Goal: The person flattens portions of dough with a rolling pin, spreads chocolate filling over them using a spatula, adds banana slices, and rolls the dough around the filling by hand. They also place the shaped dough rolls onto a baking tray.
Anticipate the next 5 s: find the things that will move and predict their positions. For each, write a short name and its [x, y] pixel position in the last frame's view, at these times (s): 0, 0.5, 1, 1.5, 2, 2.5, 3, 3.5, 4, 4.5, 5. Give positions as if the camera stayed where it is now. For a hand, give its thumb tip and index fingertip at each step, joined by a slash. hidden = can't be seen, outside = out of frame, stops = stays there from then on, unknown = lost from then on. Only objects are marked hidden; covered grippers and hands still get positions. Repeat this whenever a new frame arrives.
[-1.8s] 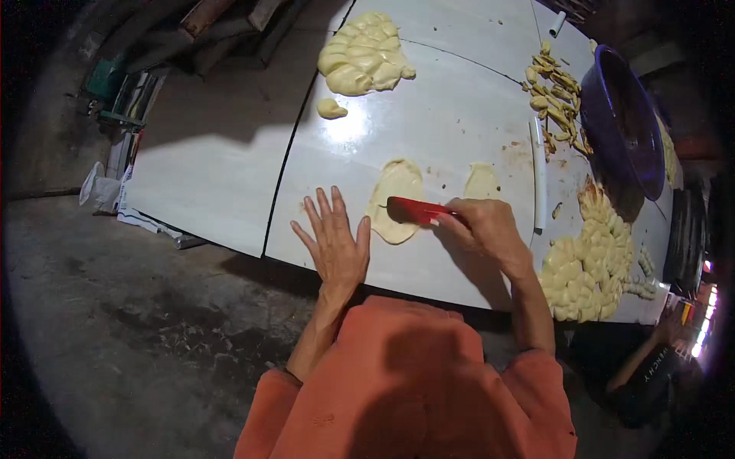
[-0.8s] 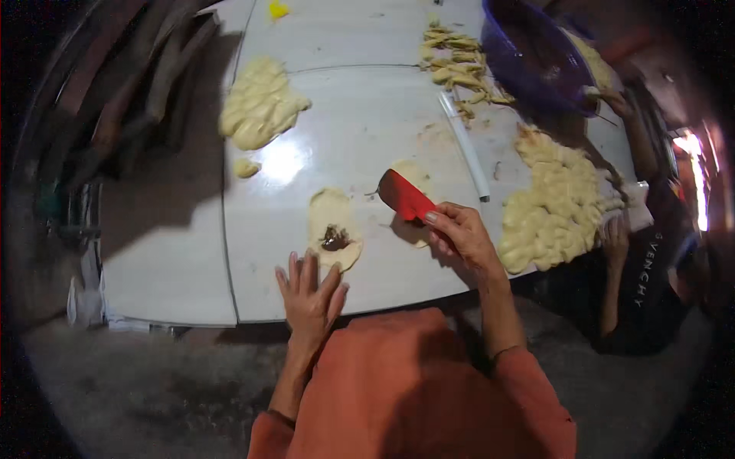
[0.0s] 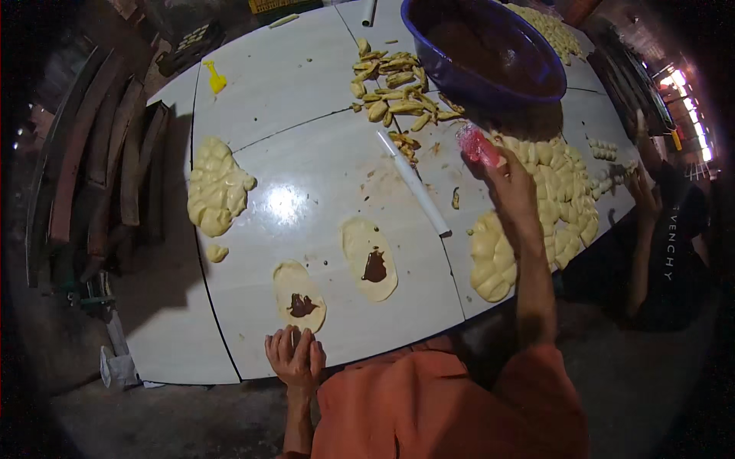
red spatula: [482, 151] [481, 170] [481, 170] [481, 170] [483, 164] [409, 184] [366, 191] [365, 192] [360, 191] stops
banana slice: hidden [399, 139] [422, 136] [361, 166] [350, 188] stops
left hand: [309, 342]/[306, 330] [308, 347]/[292, 331] [306, 350]/[291, 334] [306, 348]/[291, 331] [315, 305]/[304, 290] [346, 190]/[329, 180] [345, 186]/[335, 196] stops
right hand: [493, 165]/[499, 147] [400, 144]/[406, 136] [424, 141]/[422, 142] [363, 183]/[364, 164] [490, 177]/[501, 167] [421, 206]/[424, 194] [375, 213]/[380, 203] [375, 216]/[382, 208] [370, 217]/[378, 217] stops

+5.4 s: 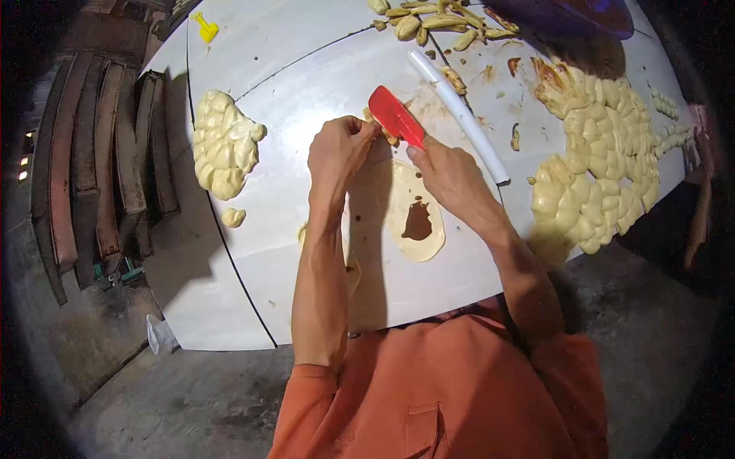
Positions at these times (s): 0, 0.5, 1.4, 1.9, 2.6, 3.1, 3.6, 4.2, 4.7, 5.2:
red spatula: [404, 124] [410, 138] [435, 126] [518, 96] [526, 110] stops
flattened dough piece: [415, 213] [415, 213] [415, 213] [415, 213] [415, 213] [415, 213] [409, 208] [408, 207] [407, 202] [402, 197]
banana slice: [382, 129] [376, 126] [375, 132] [382, 135] [334, 275] [329, 277] stops
banana slice: hidden hidden [414, 114] [448, 111] [421, 206] [420, 226] [424, 223] hidden hidden hidden
left hand: [376, 120]/[365, 132] [376, 120]/[365, 132] [368, 129]/[357, 135] [363, 137]/[372, 127] [329, 278]/[327, 268] [369, 279]/[369, 260] [415, 248]/[411, 238] [401, 240]/[401, 223] [390, 224]/[385, 214] [394, 218]/[391, 206]
right hand: [413, 148]/[427, 154] [421, 168]/[436, 171] [455, 158]/[463, 156] [506, 107]/[521, 86] [435, 201]/[432, 190] [439, 235]/[434, 223] [453, 218]/[451, 212] [439, 224]/[430, 206] [442, 190]/[434, 177] [433, 200]/[426, 182]

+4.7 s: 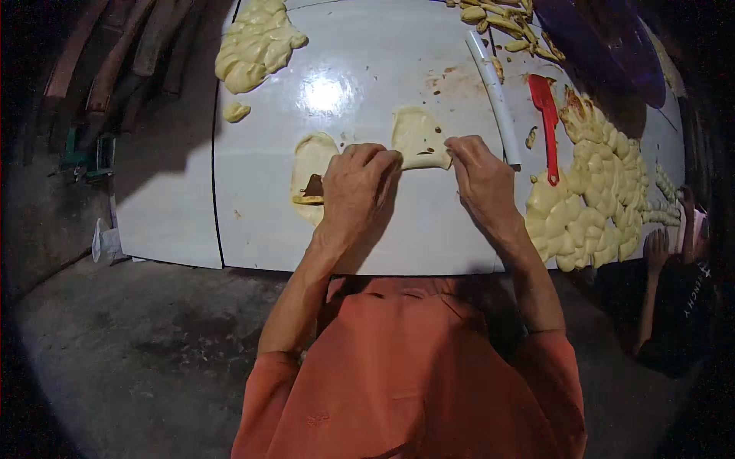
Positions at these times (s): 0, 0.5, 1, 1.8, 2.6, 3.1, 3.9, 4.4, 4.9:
flattened dough piece: [420, 149] [419, 142] [418, 133] [413, 112] [412, 178] [404, 181] stops
left hand: [392, 169]/[391, 157] [399, 164]/[400, 151] [399, 155]/[404, 142] [391, 117]/[389, 103] [393, 202]/[396, 181] [319, 223]/[317, 211] [308, 201]/[309, 186] [303, 192]/[302, 174] [320, 176]/[312, 135]
right hand: [452, 155]/[450, 141] [440, 162]/[440, 143] [439, 149]/[436, 129] [435, 119]/[430, 97] [439, 193]/[441, 168] [347, 215]/[340, 207] [345, 196]/[351, 181] [355, 172]/[357, 158] [328, 178]/[333, 131]

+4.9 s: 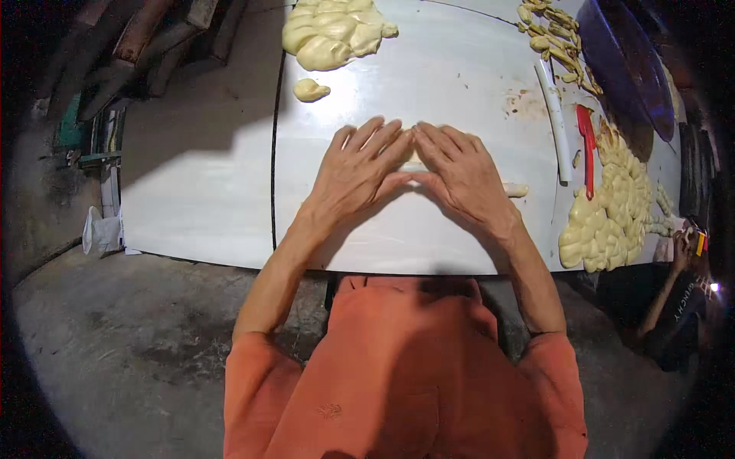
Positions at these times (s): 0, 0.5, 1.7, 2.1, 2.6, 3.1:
flattened dough piece: [412, 168] [408, 161] [413, 134] [430, 130] [511, 180] [509, 179]
left hand: [403, 174]/[399, 131] [392, 185]/[388, 132] [390, 141]/[396, 118] [404, 141]/[407, 124] [488, 198]/[492, 174] [472, 191]/[480, 170]
right hand: [415, 178]/[422, 130] [432, 187]/[431, 150] [434, 140]/[428, 117] [453, 134]/[447, 126] [515, 191]/[515, 173] [513, 196]/[517, 171]

